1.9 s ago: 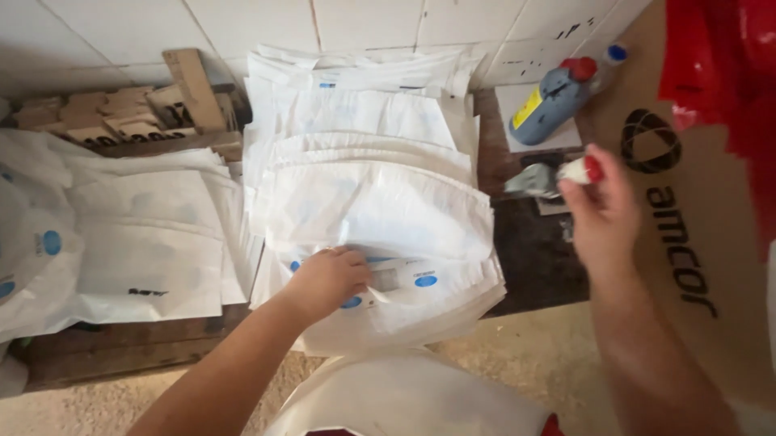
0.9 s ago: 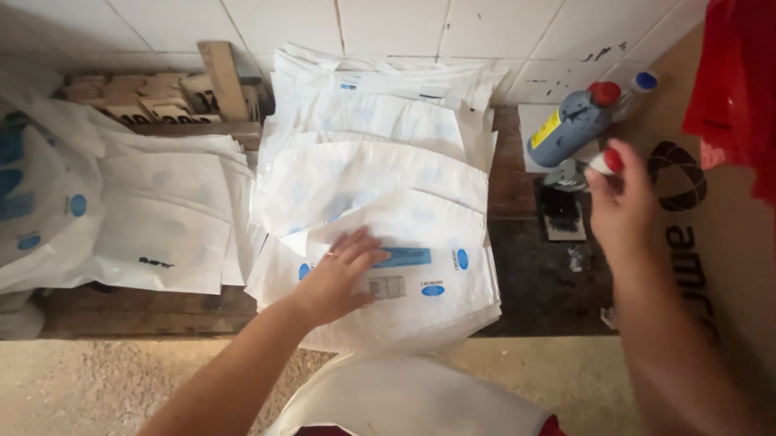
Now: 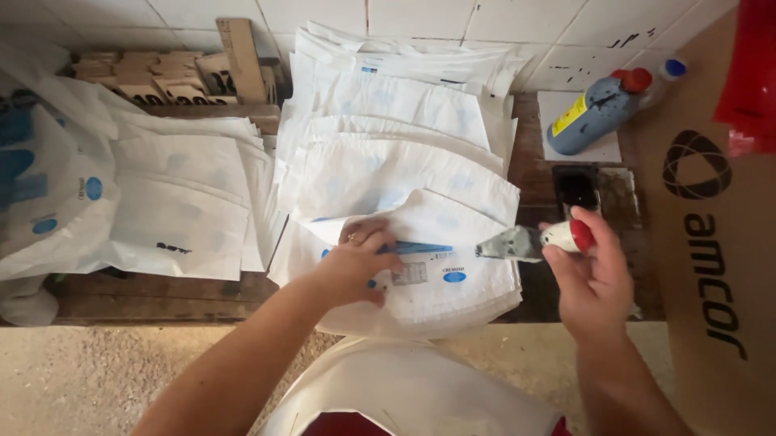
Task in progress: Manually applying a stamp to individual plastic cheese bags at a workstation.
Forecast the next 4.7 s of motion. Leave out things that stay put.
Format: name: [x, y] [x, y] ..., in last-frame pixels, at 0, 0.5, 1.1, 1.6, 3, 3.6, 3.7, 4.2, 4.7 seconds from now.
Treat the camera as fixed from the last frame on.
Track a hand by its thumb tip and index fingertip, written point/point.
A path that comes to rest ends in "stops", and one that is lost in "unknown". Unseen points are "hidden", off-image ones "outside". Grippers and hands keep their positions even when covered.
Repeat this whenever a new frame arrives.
hand stamp with red and white handle: [533, 241] [461, 264] [578, 186] [602, 170] [532, 243] [454, 247] [475, 236] [516, 286] [466, 253]
white plastic cheese bag: [410, 266] [411, 226] [418, 219] [418, 219] hidden hidden hidden hidden hidden
white plastic cheese bag: hidden [409, 278] [414, 276] [420, 267] [421, 218] hidden hidden hidden hidden
white plastic cheese bag: hidden hidden hidden hidden [418, 274] [416, 253] [416, 248] [422, 245] hidden
white plastic cheese bag: hidden hidden hidden hidden hidden hidden hidden [419, 298] [408, 276]
left hand: [384, 301]/[395, 271] [395, 226]/[391, 218] [382, 318]/[400, 286] [399, 291]/[404, 289] [391, 290]/[390, 284] [399, 298]/[419, 284] [384, 312]/[411, 296] [398, 261]/[401, 260] [392, 329]/[419, 306]
right hand: [549, 250]/[579, 212] [462, 276]/[473, 249] [589, 191]/[621, 163] [607, 171]/[626, 149] [549, 253]/[575, 211] [457, 252]/[462, 223] [480, 240]/[493, 205] [529, 301]/[548, 260] [468, 259]/[476, 228]

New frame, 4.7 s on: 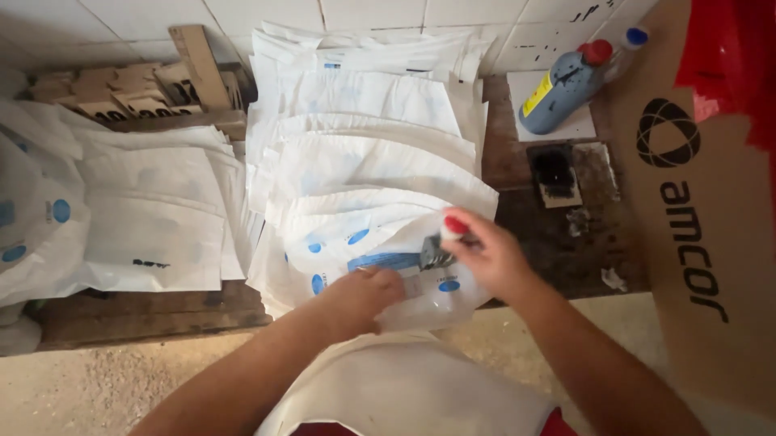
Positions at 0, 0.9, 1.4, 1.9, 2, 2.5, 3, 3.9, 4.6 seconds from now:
hand stamp with red and white handle: [441, 241] [434, 248] [601, 142] [566, 142] [569, 143] [455, 263] [462, 231] [446, 249] [541, 265]
white plastic cheese bag: [388, 269] [380, 252] hidden hidden hidden hidden hidden hidden hidden
white plastic cheese bag: hidden hidden [406, 277] [395, 200] [401, 193] [395, 197] [391, 206] hidden hidden
white plastic cheese bag: hidden hidden hidden [399, 269] [399, 269] [399, 269] [395, 275] [389, 278] [365, 233]
left hand: [376, 323]/[401, 298] [411, 295]/[407, 285] [381, 294]/[379, 295] [354, 201]/[360, 204] [375, 219]/[356, 185] [373, 246]/[370, 198] [360, 319]/[371, 289] [357, 325]/[383, 300] [362, 296]/[354, 295]
right hand: [444, 247]/[449, 215] [435, 257]/[436, 230] [614, 148]/[642, 117] [563, 148]/[581, 117] [566, 147]/[584, 120] [462, 274]/[464, 248] [472, 237]/[484, 197] [451, 253]/[458, 220] [559, 273]/[582, 238]

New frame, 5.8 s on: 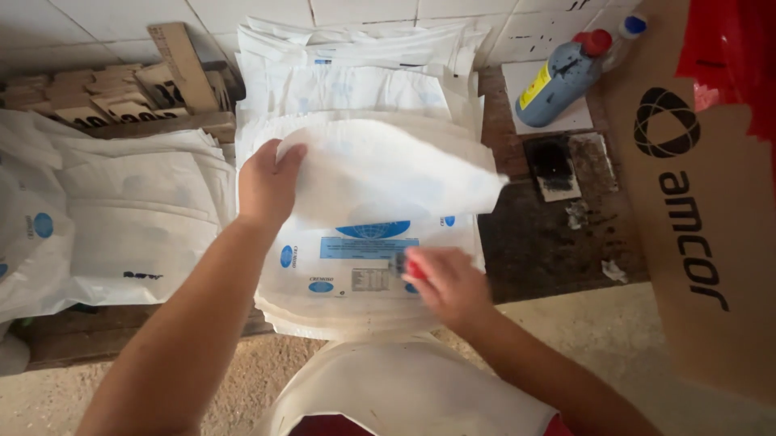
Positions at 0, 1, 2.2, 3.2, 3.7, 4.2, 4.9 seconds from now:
hand stamp with red and white handle: [407, 264] [569, 140] [399, 264] [405, 262] [497, 274] [386, 282] [568, 173]
white plastic cheese bag: [382, 176] [395, 212] hidden hidden hidden hidden hidden
white plastic cheese bag: [366, 264] [387, 273] [384, 213] hidden hidden hidden hidden
white plastic cheese bag: hidden hidden [373, 279] [365, 264] [375, 268] [373, 190] [378, 236]
white plastic cheese bag: hidden hidden hidden hidden hidden [349, 271] [373, 285]
left hand: [297, 149]/[286, 150] [343, 290]/[363, 278] [346, 317]/[369, 272] [350, 314]/[370, 304] [351, 279]/[353, 277] [342, 198]/[344, 202] [334, 309]/[363, 281]
right hand: [407, 276]/[409, 252] [577, 145]/[588, 117] [401, 279]/[400, 253] [407, 271]/[413, 241] [516, 287]/[546, 248] [387, 292]/[388, 269] [578, 180]/[618, 145]

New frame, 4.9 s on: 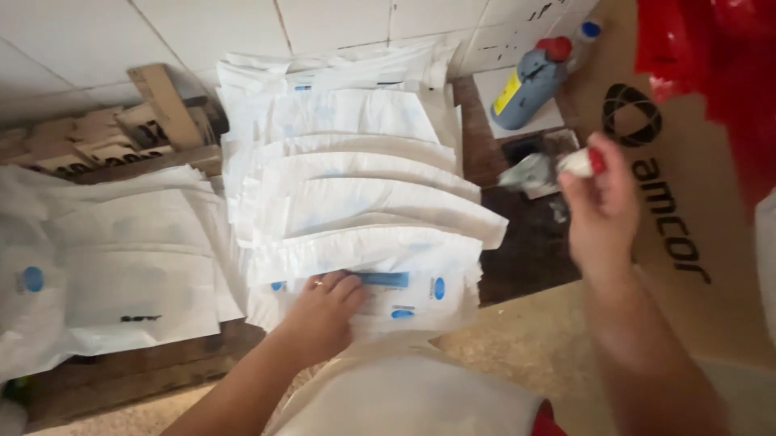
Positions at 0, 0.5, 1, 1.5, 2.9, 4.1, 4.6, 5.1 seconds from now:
hand stamp with red and white handle: [552, 170] [548, 140] [580, 132] [418, 246] [546, 134] [409, 251] [470, 236] [411, 239]
white plastic cheese bag: [376, 297] [376, 296] [377, 253] [373, 193] hidden hidden hidden hidden
white plastic cheese bag: hidden hidden hidden [370, 268] [379, 212] [381, 210] hidden hidden
white plastic cheese bag: hidden hidden hidden hidden [378, 268] [378, 268] [379, 266] [368, 246]
left hand: [340, 325]/[366, 294] [313, 322]/[339, 298] [330, 260]/[331, 261] [294, 174]/[296, 191] [369, 244]/[367, 240] [362, 306]/[367, 261] [367, 263]/[362, 262] [385, 283]/[391, 275]
right hand: [562, 175]/[594, 139] [555, 143]/[564, 116] [588, 131]/[613, 102] [421, 257]/[423, 229] [546, 138]/[558, 109] [409, 262]/[409, 235] [495, 252]/[511, 207] [412, 248]/[412, 213]

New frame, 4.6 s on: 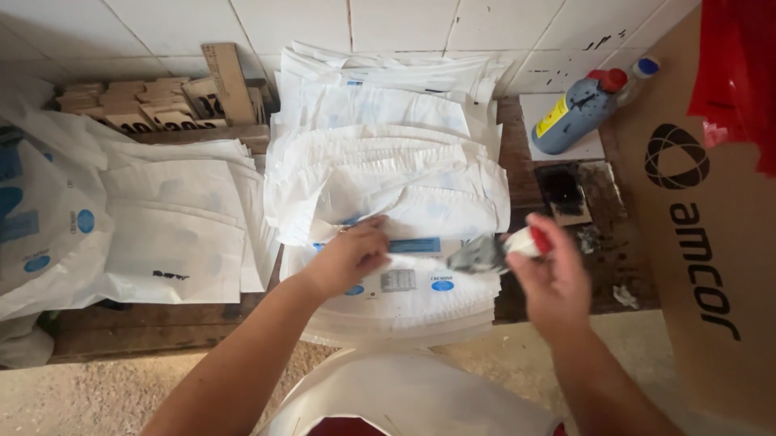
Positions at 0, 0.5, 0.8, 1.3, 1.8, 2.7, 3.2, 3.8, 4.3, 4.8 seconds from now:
hand stamp with red and white handle: [497, 249] [436, 245] [551, 192] [584, 174] [591, 163] [449, 248] [504, 267] [452, 238] [464, 212] [558, 250]
white plastic cheese bag: [400, 266] [394, 245] [410, 222] hidden hidden hidden hidden hidden hidden hidden
white plastic cheese bag: hidden hidden [401, 273] [412, 263] [426, 219] [415, 218] hidden hidden hidden hidden
white plastic cheese bag: hidden hidden hidden hidden [398, 274] [398, 274] [399, 263] [406, 204] [402, 205] [392, 191]
left hand: [389, 262]/[385, 259] [406, 283]/[413, 275] [378, 312]/[397, 276] [389, 274]/[390, 268] [400, 262]/[389, 220] [374, 304]/[388, 282] [384, 262]/[381, 258] [385, 207]/[382, 194] [398, 260]/[399, 216] [387, 232]/[374, 179]
right hand: [519, 269]/[542, 228] [436, 254]/[441, 220] [562, 200]/[588, 168] [586, 175]/[604, 151] [594, 166]/[607, 138] [452, 257]/[458, 225] [524, 277]/[543, 238] [470, 222]/[468, 203] [487, 200]/[480, 184] [575, 238]/[589, 218]

